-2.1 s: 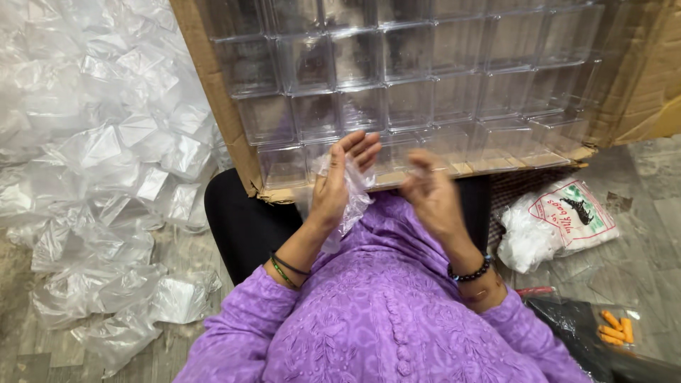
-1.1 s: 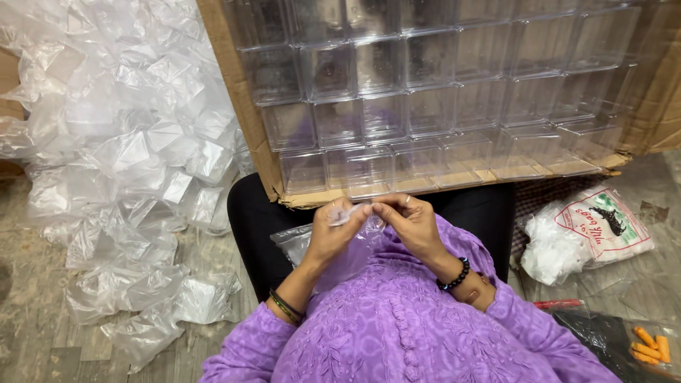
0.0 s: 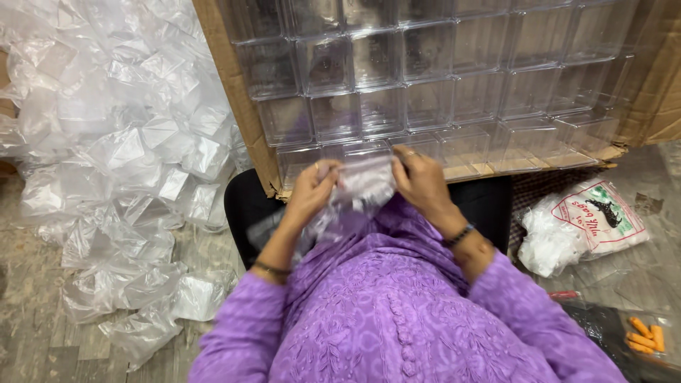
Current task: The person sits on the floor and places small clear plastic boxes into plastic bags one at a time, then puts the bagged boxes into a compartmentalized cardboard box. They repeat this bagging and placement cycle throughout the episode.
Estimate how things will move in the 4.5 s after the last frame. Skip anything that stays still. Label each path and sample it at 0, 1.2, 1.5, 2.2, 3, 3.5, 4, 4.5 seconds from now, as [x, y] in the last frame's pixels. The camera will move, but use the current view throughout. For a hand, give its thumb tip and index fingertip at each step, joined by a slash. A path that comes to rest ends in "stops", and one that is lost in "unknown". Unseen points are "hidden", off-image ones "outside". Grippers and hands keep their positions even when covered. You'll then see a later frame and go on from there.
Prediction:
clear plastic bag: [362, 188] [359, 233] [292, 186] hidden hidden hidden hidden hidden
clear plastic bag: hidden hidden hidden [258, 175] [359, 213] [369, 220] [376, 240] [394, 235]
small clear plastic box: [367, 173] [361, 224] [289, 182] hidden hidden hidden hidden hidden
left hand: [337, 171]/[343, 166] [341, 210]/[354, 223] [271, 197]/[277, 216] [230, 148]/[258, 135] [350, 174]/[356, 173] [363, 183]/[364, 187] [367, 200]/[373, 216] [340, 206]/[347, 206]
right hand: [393, 165]/[395, 151] [374, 195]/[373, 201] [343, 199]/[345, 190] [323, 190]/[329, 158] [377, 171]/[371, 169] [389, 181]/[385, 179] [391, 200]/[385, 208] [440, 202]/[434, 206]

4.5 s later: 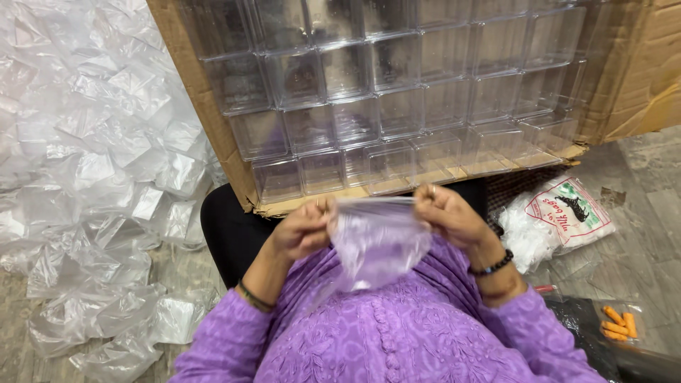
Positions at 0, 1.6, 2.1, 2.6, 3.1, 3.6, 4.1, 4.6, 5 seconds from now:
printed packet of plastic bags: [554, 221] [554, 221] [554, 221] [554, 221] [550, 220] [555, 212] stops
clear plastic bag: [378, 240] [178, 164] hidden hidden hidden hidden hidden hidden hidden
left hand: [322, 215]/[329, 214] [177, 180]/[191, 197] [137, 152]/[141, 157] [200, 175]/[194, 168] [394, 216]/[394, 210] [497, 236]/[499, 215] [506, 213]/[504, 217] [512, 229]/[512, 212] [506, 219]/[504, 213]
right hand: [420, 205]/[415, 209] [342, 211]/[349, 208] [404, 216]/[393, 226] [445, 216]/[440, 219] [509, 254]/[495, 233] [528, 225]/[520, 212] [508, 242]/[523, 231] [528, 233]/[522, 234] [523, 230]/[531, 223]

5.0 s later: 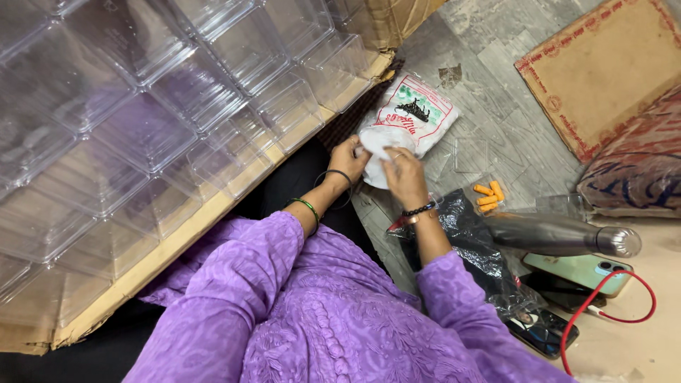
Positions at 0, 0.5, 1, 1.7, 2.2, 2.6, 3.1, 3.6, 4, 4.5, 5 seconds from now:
printed packet of plastic bags: [409, 122] [409, 121] [411, 118] [406, 106] [417, 113] stops
bundle of translucent plastic bags: hidden [385, 156] [386, 151] [453, 133] [370, 156] [299, 202] [287, 211] [266, 254] [232, 245] [230, 364] [150, 226]
left hand: [370, 151]/[367, 144] [374, 156]/[369, 140] [380, 160]/[367, 132] [368, 165]/[372, 133] [300, 171]/[328, 156] [240, 218]/[251, 212] [172, 248]/[184, 234] [250, 266]/[252, 265] [210, 269]/[205, 269] outside [173, 225]/[204, 218]
right hand: [385, 160]/[390, 148] [407, 144]/[406, 138] [409, 144]/[406, 137] [491, 133]/[489, 121] [424, 144]/[409, 126] [341, 182]/[333, 176] [333, 187]/[339, 191] [316, 230]/[315, 237] [252, 279]/[218, 257] [283, 346]/[284, 332] [194, 261]/[213, 266]

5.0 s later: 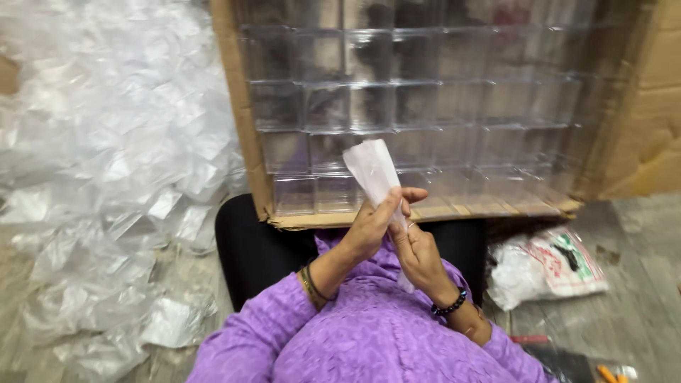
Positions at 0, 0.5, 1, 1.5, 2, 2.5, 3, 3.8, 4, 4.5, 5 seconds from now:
bundle of translucent plastic bags: [381, 191] [429, 206] [375, 220] [351, 208] [380, 207] [346, 189] [388, 200] [346, 201] [343, 202] [363, 190] [390, 214]
left hand: [389, 200]/[402, 211] [294, 155]/[324, 152] [304, 140]/[317, 136] [353, 184]/[369, 192] [363, 205]/[384, 194] [345, 165]/[357, 184] [304, 153]/[324, 154] [330, 162]/[336, 169] [328, 160]/[336, 170] [341, 166]/[355, 164] [382, 189]/[391, 181]
right hand: [396, 226]/[392, 240] [439, 231]/[428, 249] [401, 240]/[396, 262] [377, 226]/[373, 245] [396, 224]/[393, 241] [369, 222]/[360, 233] [405, 238]/[403, 247] [381, 254]/[387, 215] [389, 238]/[390, 227] [419, 230]/[407, 222] [410, 191]/[404, 178]

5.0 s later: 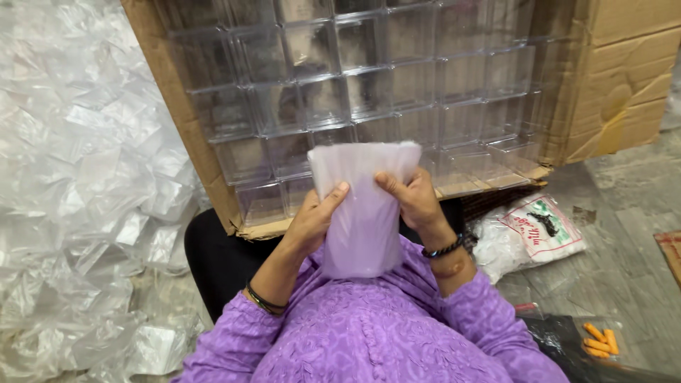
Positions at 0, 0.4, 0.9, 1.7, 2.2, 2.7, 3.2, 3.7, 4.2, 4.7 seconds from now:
bundle of translucent plastic bags: [362, 207] [364, 209] [341, 223] [351, 232] [337, 240] [375, 235] [369, 247] [249, 275] [129, 232] [79, 232]
clear plastic bag: hidden hidden hidden [372, 235] [379, 253] [400, 189] [395, 224] [236, 199] hidden hidden
left hand: [349, 184]/[360, 174] [359, 187]/[361, 184] [356, 194]/[354, 206] [372, 213]/[368, 202] [352, 214]/[362, 219] [386, 176]/[391, 177] [375, 204]/[380, 211] [195, 224]/[211, 217] [84, 194]/[106, 196] [64, 208]/[45, 204]
right hand: [378, 182]/[372, 169] [385, 189]/[386, 185] [389, 197]/[387, 192] [392, 211]/[389, 211] [425, 209]/[423, 208] [437, 174]/[435, 183] [423, 206]/[421, 211] [458, 172]/[488, 162] [455, 185]/[499, 151] [390, 185]/[428, 150]

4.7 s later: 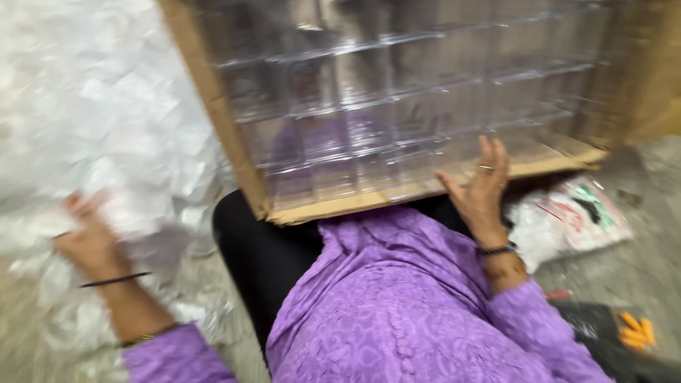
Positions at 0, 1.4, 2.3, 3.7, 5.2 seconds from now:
bundle of translucent plastic bags: [112, 218] [355, 229] [360, 234] [380, 225] [321, 199]
clear plastic bag: hidden [370, 256] [369, 264] [400, 214] hidden
small clear plastic box: hidden [414, 171] [414, 171] [400, 210] hidden
left hand: [95, 193]/[75, 189] [379, 202]/[373, 215] [381, 214]/[378, 219] [373, 200]/[377, 201] [327, 179]/[324, 168]
right hand: [432, 171]/[480, 134] [404, 204]/[400, 197] [400, 214]/[396, 216] [421, 200]/[419, 206] [346, 182]/[343, 174]

